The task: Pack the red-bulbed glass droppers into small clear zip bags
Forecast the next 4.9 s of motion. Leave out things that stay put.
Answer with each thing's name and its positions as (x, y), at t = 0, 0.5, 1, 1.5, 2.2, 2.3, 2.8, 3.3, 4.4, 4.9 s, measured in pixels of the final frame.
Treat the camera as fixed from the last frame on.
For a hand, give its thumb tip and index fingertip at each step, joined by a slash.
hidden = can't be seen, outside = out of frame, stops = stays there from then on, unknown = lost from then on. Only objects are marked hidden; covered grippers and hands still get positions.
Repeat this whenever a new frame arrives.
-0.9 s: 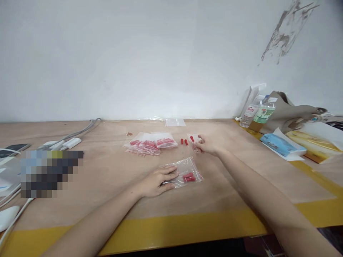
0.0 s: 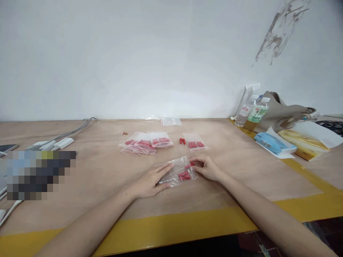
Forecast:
red-bulbed glass dropper: (188, 166) (182, 169) (177, 171) (177, 174) (177, 172) (177, 172) hidden hidden hidden hidden
red-bulbed glass dropper: (181, 146) (181, 146) (181, 146) (185, 141) (199, 152) (196, 152) (180, 166) (174, 170) stops
red-bulbed glass dropper: (185, 146) (185, 146) (185, 146) (185, 146) (185, 146) (185, 146) (185, 146) (185, 146) hidden (196, 153)
right hand: (192, 168)/(189, 163) (188, 167)/(186, 167) (190, 146)/(190, 145) (187, 140)/(189, 134) (202, 149)/(208, 143) (198, 150)/(205, 145) (187, 166)/(188, 164) (189, 155)/(188, 157) unknown

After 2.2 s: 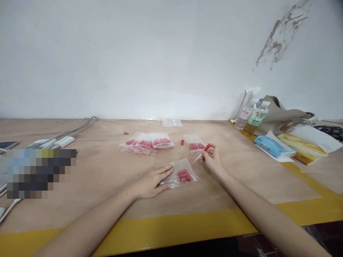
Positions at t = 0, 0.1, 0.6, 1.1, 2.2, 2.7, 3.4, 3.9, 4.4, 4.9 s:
red-bulbed glass dropper: (203, 153) (200, 153) (185, 167) (178, 169) (177, 169) (177, 169) hidden hidden hidden hidden
red-bulbed glass dropper: (182, 147) (182, 147) (182, 147) (182, 147) hidden (198, 154) (196, 157) (185, 166) (181, 167) hidden
right hand: (202, 150)/(209, 145) (199, 151)/(205, 147) (188, 167)/(188, 165) (189, 156)/(189, 158) unknown

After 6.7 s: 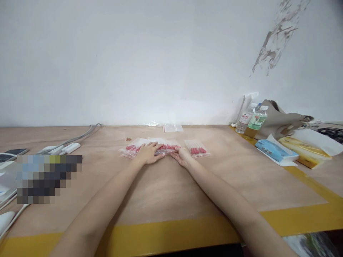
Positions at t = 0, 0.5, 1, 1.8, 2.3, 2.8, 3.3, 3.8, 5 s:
clear zip bag of droppers: (170, 146) (170, 148) (168, 146) (167, 147) (167, 147) (167, 147) (167, 147) (167, 147) (179, 149)
clear zip bag of droppers: (197, 148) (194, 146) (186, 147) (185, 148) (186, 148) (187, 147) (187, 148) (190, 149) (207, 149)
left hand: (165, 154)/(164, 145) (168, 153)/(166, 142) (177, 159)/(177, 153) (186, 159)/(186, 156) (188, 155)/(188, 155) (193, 154)/(192, 155) (190, 153)/(189, 154) (184, 153)/(182, 155) (188, 159)/(186, 153)
right hand: (174, 147)/(174, 145) (191, 150)/(192, 150) (182, 161)/(184, 147) (198, 154)/(195, 155) (196, 153)/(195, 154) (196, 153)/(194, 154) (199, 152)/(197, 154) (203, 152)/(201, 154) (202, 159)/(201, 150)

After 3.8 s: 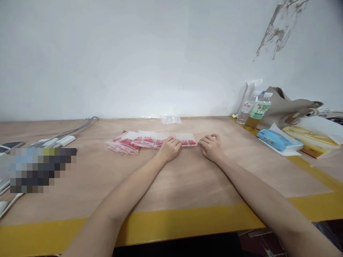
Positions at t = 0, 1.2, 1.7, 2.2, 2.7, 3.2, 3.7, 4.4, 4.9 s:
clear zip bag of droppers: (165, 139) (176, 141) (175, 141) (176, 142) (174, 142) (173, 141) (175, 142) (178, 141) (190, 134)
clear zip bag of droppers: (186, 140) (204, 140) stops
left hand: (181, 144)/(179, 147) (185, 151)/(183, 144) (172, 154)/(173, 147) (173, 153)/(174, 146) (179, 149)/(181, 150) (179, 149)/(180, 150) (175, 147)/(174, 149) (172, 147)/(169, 149) (162, 151)/(162, 136)
right hand: (201, 143)/(199, 145) (199, 151)/(199, 142) (188, 147)/(187, 148) (190, 145)/(188, 147) (183, 148)/(184, 150) (183, 148)/(182, 150) (189, 146)/(188, 148) (191, 145)/(190, 146) (201, 139)/(196, 138)

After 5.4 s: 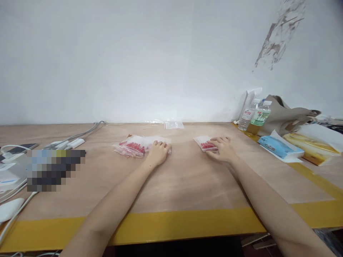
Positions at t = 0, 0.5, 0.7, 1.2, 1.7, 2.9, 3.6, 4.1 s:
clear zip bag of droppers: (163, 143) (180, 146) (180, 146) (180, 145) (180, 145) (180, 145) (196, 146) (185, 145)
left hand: (167, 150)/(171, 147) (180, 155)/(182, 148) (178, 155)/(181, 152) (180, 154)/(182, 152) (180, 154)/(181, 155) (187, 150)/(185, 152) (163, 149)/(163, 152) (161, 152)/(164, 145)
right hand: (208, 151)/(207, 143) (191, 152)/(190, 153) (189, 151)/(189, 153) (192, 150)/(189, 153) (193, 149)/(191, 152) (194, 150)/(191, 151) (208, 144)/(206, 146) (196, 148)/(189, 146)

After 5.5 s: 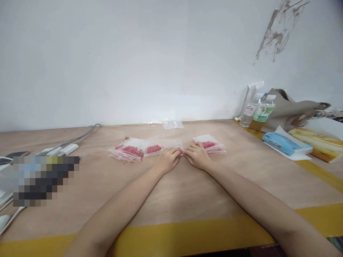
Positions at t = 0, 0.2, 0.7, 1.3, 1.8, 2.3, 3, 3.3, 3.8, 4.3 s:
clear zip bag of droppers: (173, 146) (173, 146) (173, 146) (175, 146) (174, 146) (174, 146) (177, 147) (178, 148) (196, 147) (198, 146)
clear zip bag of droppers: (153, 147) (153, 147) (153, 147) (153, 147) (153, 147) (153, 147) (154, 146) (154, 145) (164, 147) (171, 148)
left hand: (179, 155)/(181, 155) (182, 155)/(183, 154) (182, 155)/(183, 155) (180, 155)/(178, 154) (182, 155)/(182, 154) (181, 153)/(181, 155) (168, 154)/(168, 156) (171, 159)/(167, 146) (176, 160)/(177, 152) (174, 156)/(177, 150)
right hand: (185, 154)/(185, 155) (185, 153)/(186, 155) (185, 153)/(185, 154) (186, 153)/(188, 155) (185, 154)/(183, 154) (186, 153)/(183, 153) (190, 152)/(188, 152) (191, 148)/(186, 149) (209, 152)/(209, 154) (184, 157)/(180, 154)

